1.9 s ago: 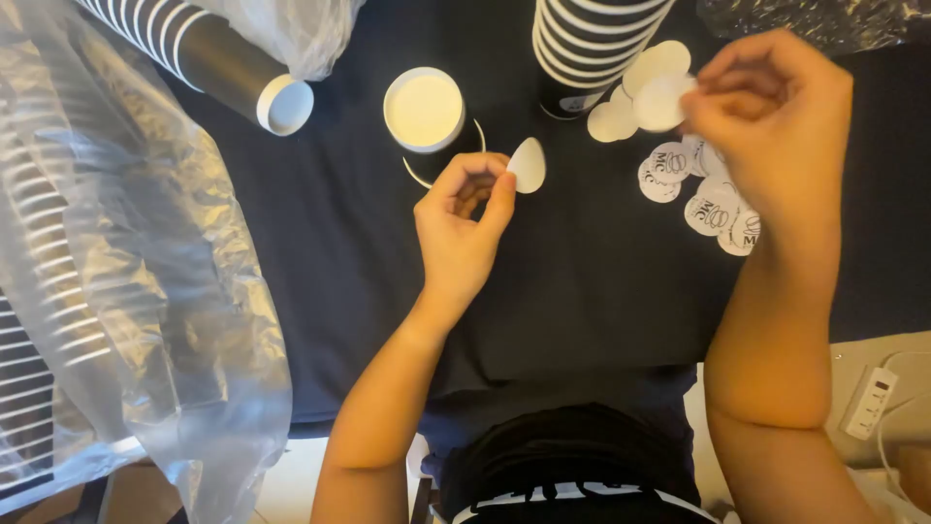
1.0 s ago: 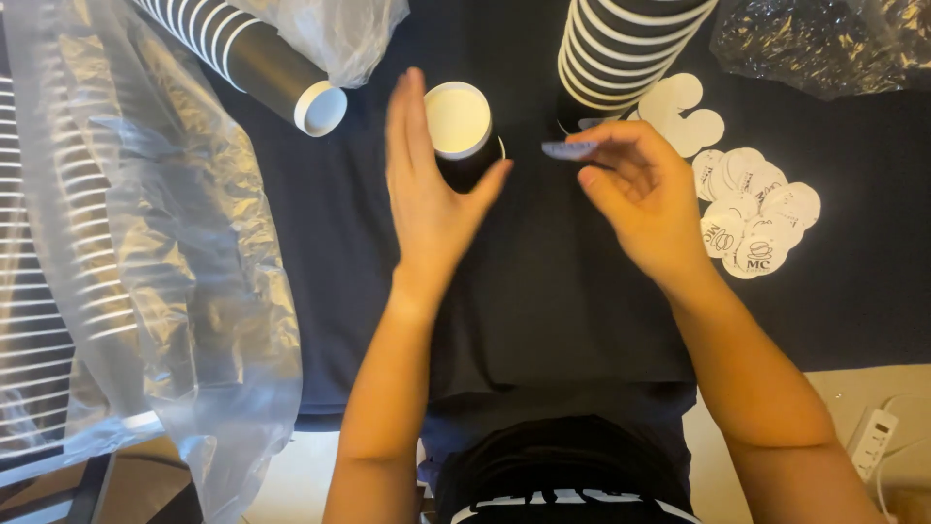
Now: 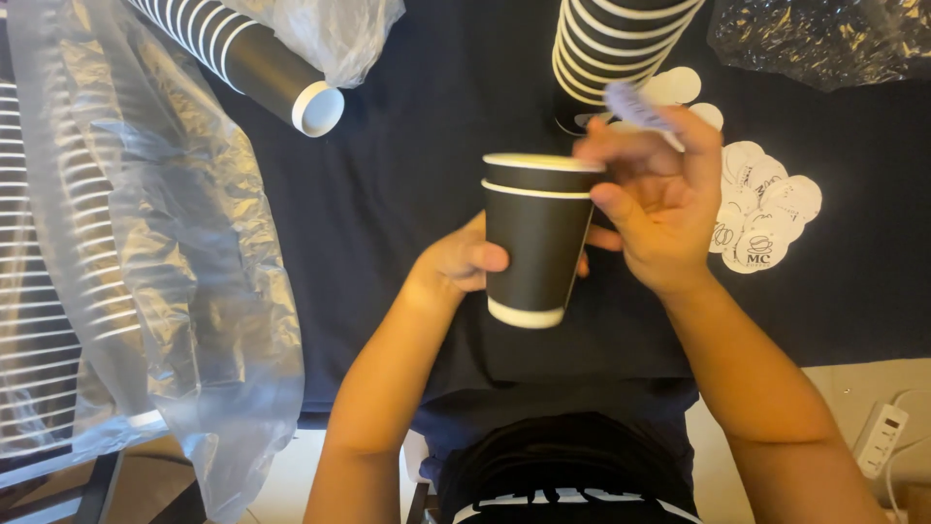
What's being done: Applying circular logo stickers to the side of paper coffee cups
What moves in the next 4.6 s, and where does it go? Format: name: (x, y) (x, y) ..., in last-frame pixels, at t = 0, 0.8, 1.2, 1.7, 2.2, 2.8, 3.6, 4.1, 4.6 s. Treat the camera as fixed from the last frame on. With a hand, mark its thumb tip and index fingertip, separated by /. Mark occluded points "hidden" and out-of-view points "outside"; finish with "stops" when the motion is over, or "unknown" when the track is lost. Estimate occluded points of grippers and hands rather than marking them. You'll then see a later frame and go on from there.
black paper cup with white rim: (534, 250) (513, 234) (506, 220) (515, 198) (533, 177) (529, 178) (529, 184) (540, 190) (537, 189)
black paper cup with white rim: (541, 175) (512, 154) (486, 146) (516, 119) (530, 106) (529, 108) (531, 114) (540, 119) (541, 121)
round MC logo sticker: (637, 109) (592, 160) (578, 144) (597, 139) (549, 185) (540, 187) (541, 190) (546, 197) (544, 199)
left hand: (502, 262)/(562, 220) (496, 267)/(515, 162) (496, 246)/(505, 159) (491, 214)/(520, 159) (500, 162)/(538, 167) (499, 168)/(519, 157) (514, 170)/(515, 143) (508, 186)/(530, 157) (503, 185)/(522, 143)
right hand: (600, 193)/(655, 118) (591, 153)/(604, 140) (598, 142)/(611, 139) (619, 146)/(620, 139) (572, 182)/(576, 180) (565, 186)/(567, 182) (555, 185)/(573, 188) (577, 174)/(596, 99) (511, 221)/(603, 84)

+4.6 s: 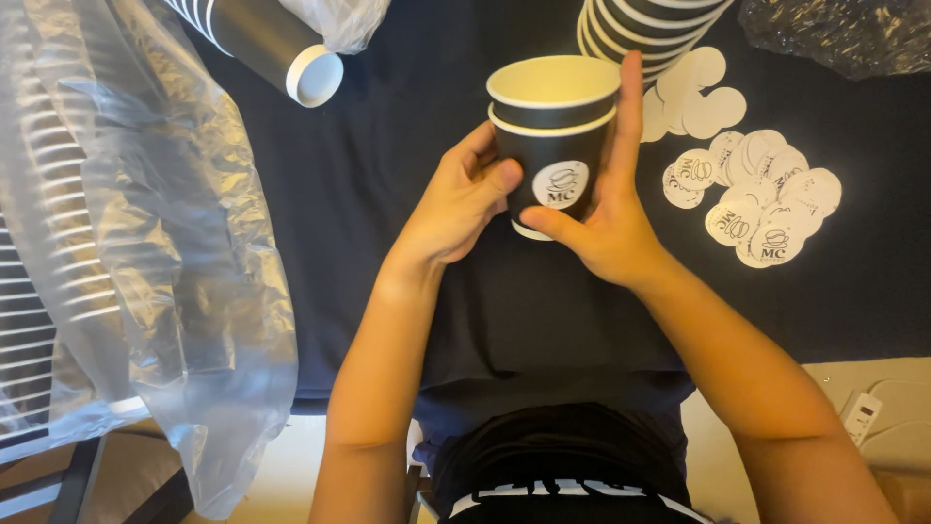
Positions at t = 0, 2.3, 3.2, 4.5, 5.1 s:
black paper cup with white rim: (553, 99) (551, 204) (488, 95) (473, 88) (473, 88)
round MC logo sticker: (694, 169) (690, 176) (592, 161) (571, 131) (579, 143)
right hand: (524, 208)/(636, 61) (685, 179)/(705, 155) (594, 159)/(591, 139) (603, 128)/(597, 125) (603, 156)/(595, 149)

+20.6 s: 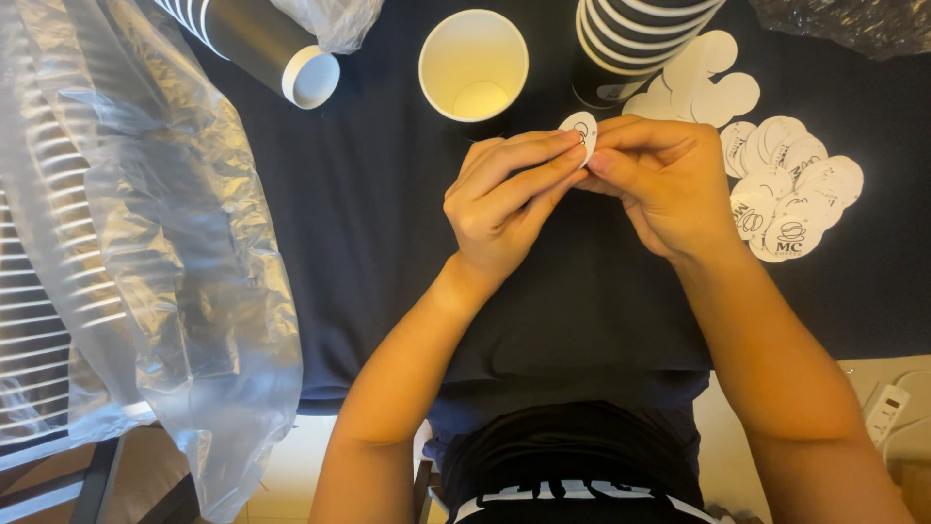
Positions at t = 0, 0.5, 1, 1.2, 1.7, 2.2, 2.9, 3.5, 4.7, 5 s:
black paper cup with white rim: (473, 74) (473, 74) (473, 74) (473, 74) (473, 74) (473, 74) (473, 74) (473, 74) (475, 121) (463, 126)
round MC logo sticker: (577, 138) (577, 138) (575, 138) (574, 136) (585, 141) (583, 157) (547, 141) (563, 149) (614, 121) (625, 125)
round white sticker backing: hidden hidden hidden hidden hidden (631, 131) (729, 94) (745, 94) stops
left hand: (580, 166)/(581, 155) (581, 168)/(582, 157) (580, 166)/(581, 154) (581, 165)/(582, 154) (591, 172)/(586, 158) (574, 162)/(574, 160) (521, 148)/(522, 157) (570, 175)/(523, 204) (444, 155)/(481, 84) (409, 137)/(506, 88)
right hand: (593, 153)/(586, 148) (594, 154)/(587, 150) (595, 154)/(586, 149) (593, 151)/(586, 148) (594, 152)/(590, 151) (587, 168)/(589, 160) (742, 82)/(724, 81) (569, 169)/(568, 159) (615, 131)/(628, 116) (638, 117)/(634, 113)

